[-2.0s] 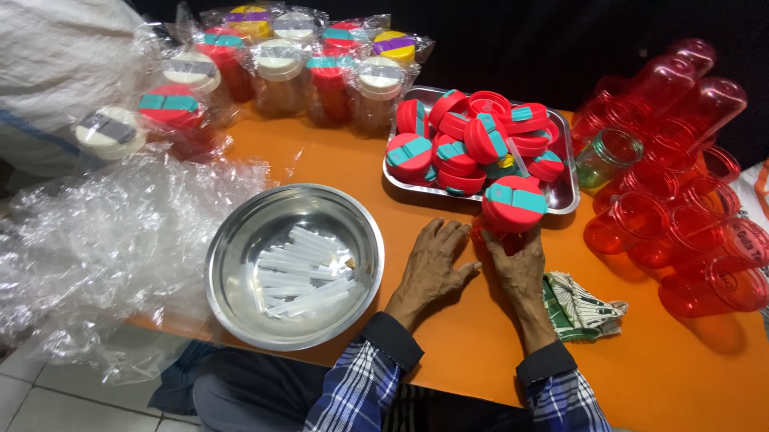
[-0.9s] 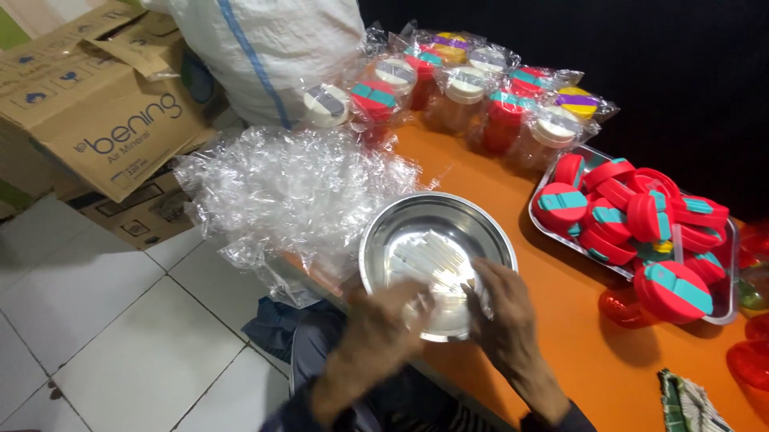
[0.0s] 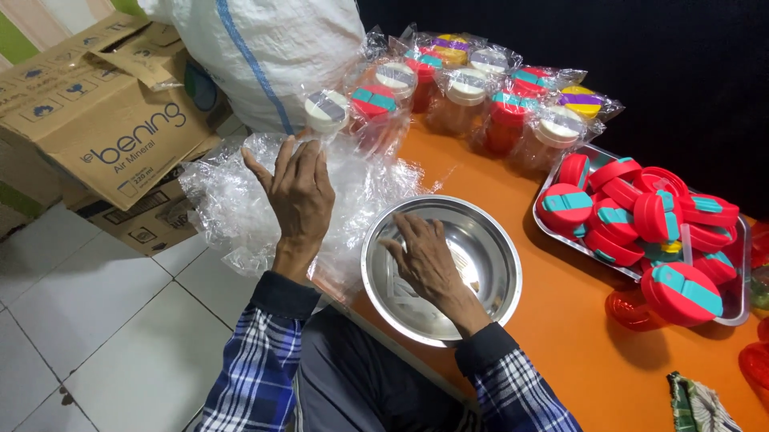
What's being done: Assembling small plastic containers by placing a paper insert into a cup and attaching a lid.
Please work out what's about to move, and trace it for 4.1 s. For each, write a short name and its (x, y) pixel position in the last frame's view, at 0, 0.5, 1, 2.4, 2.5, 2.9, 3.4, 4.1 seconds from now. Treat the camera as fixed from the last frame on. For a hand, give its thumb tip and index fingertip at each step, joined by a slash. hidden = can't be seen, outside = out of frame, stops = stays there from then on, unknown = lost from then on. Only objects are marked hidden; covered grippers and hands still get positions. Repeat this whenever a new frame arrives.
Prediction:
clear plastic bag: (324, 180) (439, 209) (514, 231) (565, 263) (566, 265) (558, 268) (585, 272) (606, 355)
left hand: (321, 152)/(320, 144) (393, 185)/(395, 183) (468, 203)/(454, 193) (528, 272)/(524, 275) (522, 270)/(519, 274) (529, 274)/(518, 275) (568, 335)/(551, 329) (557, 425)/(546, 396)
right hand: (380, 244)/(390, 218) (468, 202)/(464, 207) (579, 251)/(580, 247) (588, 307)/(570, 295) (562, 310)/(561, 309) (583, 324)/(576, 318) (611, 344)/(595, 344) (705, 322)/(693, 315)

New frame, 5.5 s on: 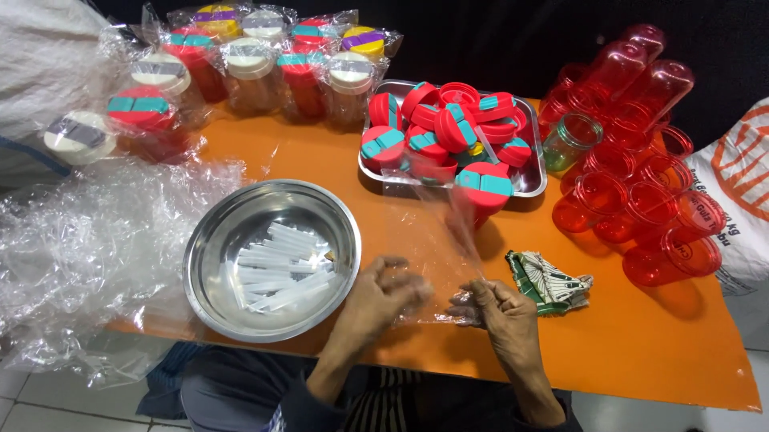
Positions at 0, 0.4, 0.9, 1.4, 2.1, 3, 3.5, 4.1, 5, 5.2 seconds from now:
red cup with red and teal lid: (478, 198) (478, 198) (478, 198) (478, 198) (478, 198) (477, 195) (506, 184) (465, 212) (458, 221) (460, 218)
clear plastic bag: (429, 252) (439, 282) (447, 293) (431, 319) (431, 317) (432, 306) (424, 296) (421, 297) (429, 296) (435, 296)
left hand: (426, 289)/(411, 267) (427, 339)/(421, 327) (414, 367)/(408, 359) (432, 364)/(432, 368) (428, 279)/(425, 279) (431, 267)/(423, 273) (430, 254)/(424, 251) (453, 264)/(435, 245) (470, 264)/(419, 196) (478, 258)/(416, 190)
right hand: (472, 285)/(461, 291) (476, 258)/(464, 264) (490, 255)/(480, 258) (464, 277)/(467, 273) (448, 285)/(447, 264) (458, 212)/(477, 157) (505, 177)/(540, 138) (445, 206)/(474, 168) (438, 224)/(470, 178) (437, 225)/(472, 172)

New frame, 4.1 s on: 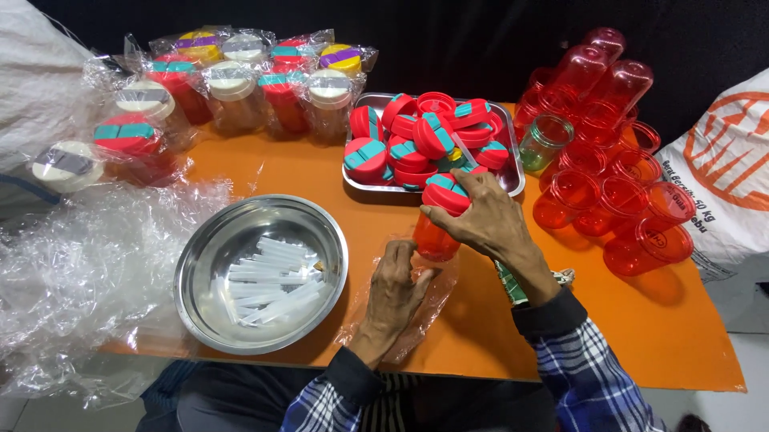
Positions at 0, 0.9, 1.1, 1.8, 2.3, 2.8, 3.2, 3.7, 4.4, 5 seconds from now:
red cup with red and teal lid: (445, 215) (439, 224) (439, 221) (434, 218) (434, 208) (427, 211) (422, 215) (417, 220) (417, 230) (422, 242)
clear plastic bag: (408, 300) (417, 299) (422, 298) (420, 301) (412, 293) (409, 275) (413, 258) (415, 261) (401, 251) (406, 256)
left hand: (438, 266)/(420, 249) (454, 265)/(401, 203) (461, 259)/(397, 197) (463, 268)/(387, 177) (457, 247)/(409, 207) (451, 258)/(403, 181) (445, 243)/(382, 176) (444, 259)/(396, 189) (442, 268)/(409, 212) (425, 284)/(401, 207)
right hand: (424, 210)/(452, 173) (419, 228)/(449, 182) (418, 229)/(449, 177) (414, 232)/(433, 173) (420, 221)/(433, 159) (409, 223)/(430, 163) (400, 237)/(415, 167) (402, 236)/(416, 173) (403, 247)/(414, 182) (415, 265)/(440, 195)

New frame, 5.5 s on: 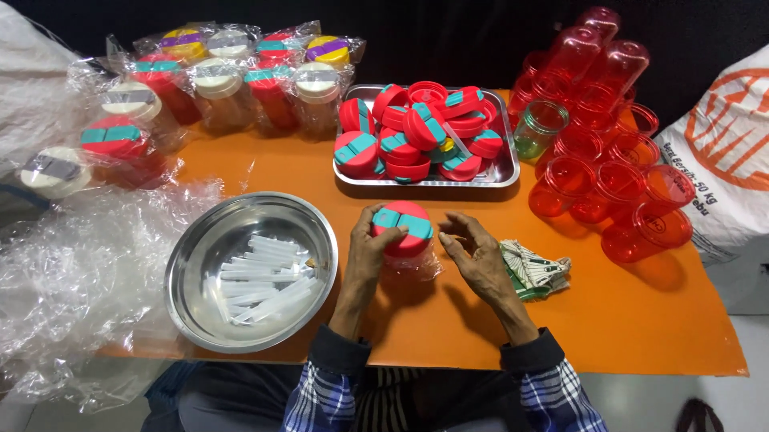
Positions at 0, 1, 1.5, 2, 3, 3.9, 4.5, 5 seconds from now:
red cup with red and teal lid: (402, 235) (413, 247) stops
left hand: (412, 231)/(396, 206) (409, 223)/(402, 214) (373, 235)/(371, 226) (391, 249)/(391, 254) (382, 246)/(385, 250) (383, 222)/(387, 226) (384, 248)/(383, 254) (383, 248)/(384, 249)
right hand: (438, 238)/(443, 212) (454, 220)/(446, 228) (397, 256)/(423, 211) (403, 259)/(423, 214) (410, 268)/(410, 219) (400, 278)/(406, 219) (400, 266)/(401, 222) (402, 267)/(403, 218)

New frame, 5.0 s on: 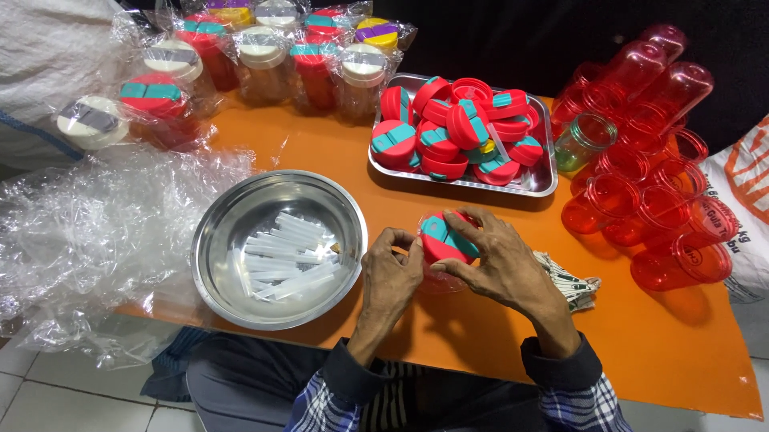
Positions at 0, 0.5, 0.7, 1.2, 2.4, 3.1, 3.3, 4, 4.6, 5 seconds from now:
left hand: (418, 242)/(417, 244) (417, 247)/(410, 222) (441, 254)/(458, 221) (445, 225)/(453, 207) (463, 252)/(453, 221) (469, 260)/(441, 207) (465, 266)/(449, 211) (458, 278)/(455, 216) stops
right hand: (435, 265)/(442, 215) (445, 271)/(443, 219) (439, 268)/(446, 210) (462, 253)/(479, 221) (462, 264)/(464, 260) (458, 271)/(459, 269) (472, 275)/(469, 271) (486, 250)/(482, 256) (488, 224)/(487, 218) (479, 225)/(473, 228)

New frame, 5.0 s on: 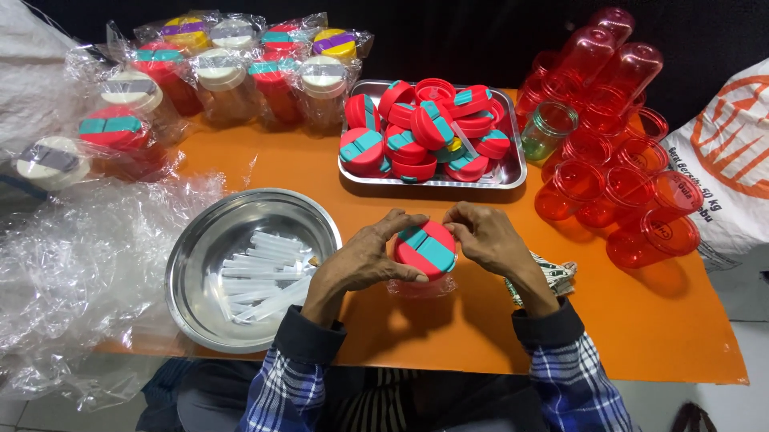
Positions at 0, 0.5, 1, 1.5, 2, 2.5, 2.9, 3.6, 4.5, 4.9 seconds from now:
clear plastic bag: (424, 275) (426, 272) (416, 268) (419, 268) (433, 263) (436, 263) (437, 261) (431, 258) (435, 256) (437, 256)
left hand: (427, 281)/(429, 220) (427, 284)/(417, 224) (411, 231)/(409, 223) (405, 220)/(406, 225) (432, 287)/(439, 239) (439, 269)/(430, 248) (438, 281)/(433, 247) (400, 249)/(401, 239) (429, 207)/(415, 213) (427, 222)/(425, 190)
right hand: (450, 224)/(445, 228) (444, 217)/(444, 219) (427, 253)/(431, 238) (420, 260)/(427, 241) (477, 234)/(470, 217) (464, 241)/(464, 244) (465, 236)/(468, 245) (475, 249)/(472, 246) (455, 246)/(465, 194) (468, 206)/(460, 194)

